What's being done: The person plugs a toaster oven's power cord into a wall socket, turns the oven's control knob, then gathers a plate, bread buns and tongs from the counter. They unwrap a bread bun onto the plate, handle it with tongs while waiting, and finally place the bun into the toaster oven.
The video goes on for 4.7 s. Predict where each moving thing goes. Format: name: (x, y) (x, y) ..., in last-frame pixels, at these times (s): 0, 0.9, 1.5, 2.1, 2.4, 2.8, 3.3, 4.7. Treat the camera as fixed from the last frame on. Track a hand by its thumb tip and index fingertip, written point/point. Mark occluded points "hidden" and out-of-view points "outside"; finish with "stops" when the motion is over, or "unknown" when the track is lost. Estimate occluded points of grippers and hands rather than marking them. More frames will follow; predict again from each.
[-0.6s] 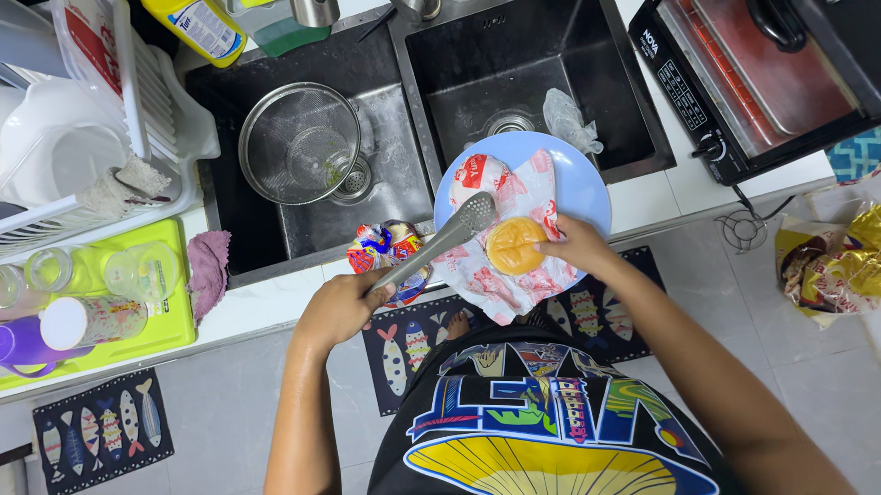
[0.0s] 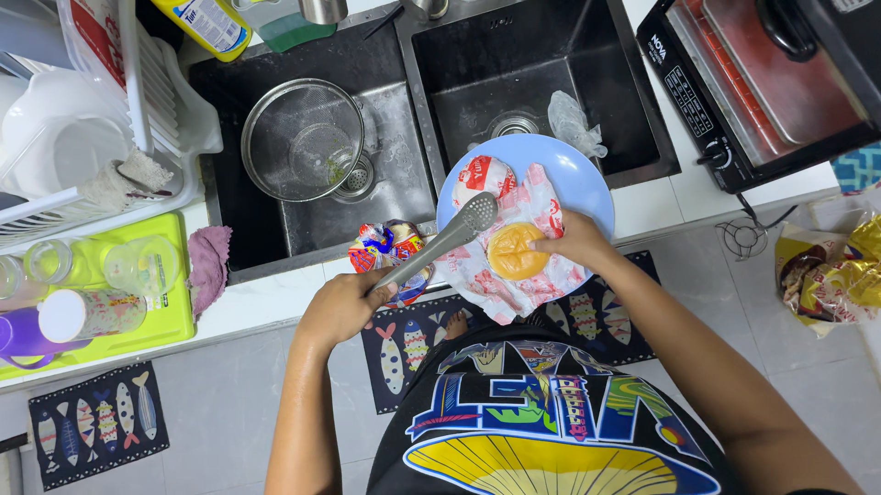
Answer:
metal tongs: (431, 247) (435, 244) (435, 282) (451, 271) (452, 273) (446, 274) (440, 270) (423, 272)
unwrapped golden bun: (519, 250) (523, 249) (531, 241) (534, 241) (526, 243) (522, 242) (518, 240) (514, 224)
open red and white paper wrapper: (509, 265) (513, 263) (522, 266) (522, 270) (525, 267) (543, 231) (547, 219) (545, 242)
left hand: (396, 283)/(392, 274) (394, 285)/(394, 273) (386, 313)/(383, 335) (408, 302)/(396, 325) (413, 307)/(417, 296) (407, 311)/(410, 293) (403, 301)/(398, 320) (384, 311)/(394, 285)
right hand: (535, 248)/(539, 223) (538, 239)/(537, 214) (553, 229)/(545, 220) (550, 230)/(545, 221) (546, 232)/(543, 214) (560, 227)/(603, 176) (520, 262)/(521, 230) (563, 210)/(548, 197)

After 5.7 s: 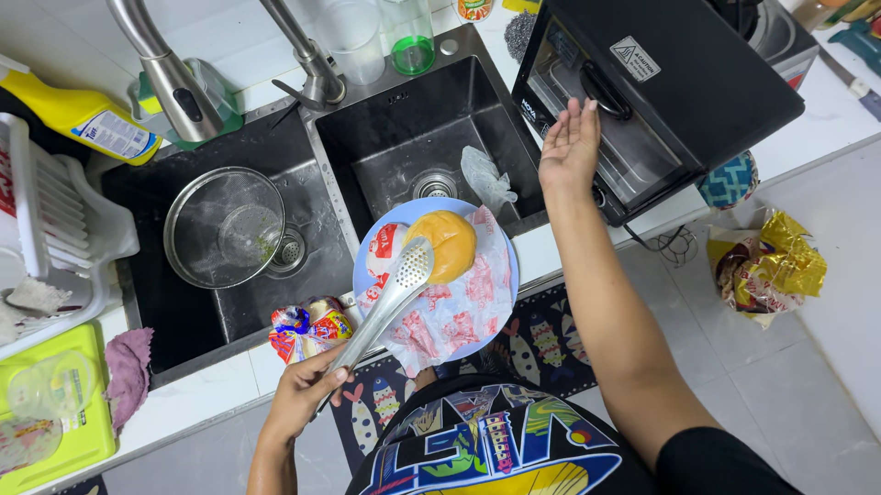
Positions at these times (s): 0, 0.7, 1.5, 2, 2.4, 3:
metal tongs: (377, 318) (364, 319) (360, 323) (426, 258) (500, 165) (522, 160)
unwrapped golden bun: (440, 246) (423, 246) (420, 248) (501, 184) (575, 104) (600, 103)
toaster oven glass door: (599, 117) (570, 131) (525, 151) (531, 165) stops
left hand: (345, 372)/(352, 347) (334, 377)/(339, 350) (331, 381)/(336, 357) (391, 309)/(398, 289) (477, 195)/(483, 188) (494, 192)/(501, 181)
right hand: (594, 107)/(588, 104) (561, 136)/(553, 138) (520, 183)/(516, 182) (509, 204)/(514, 184) (539, 261)/(536, 236) (540, 281)/(532, 263)

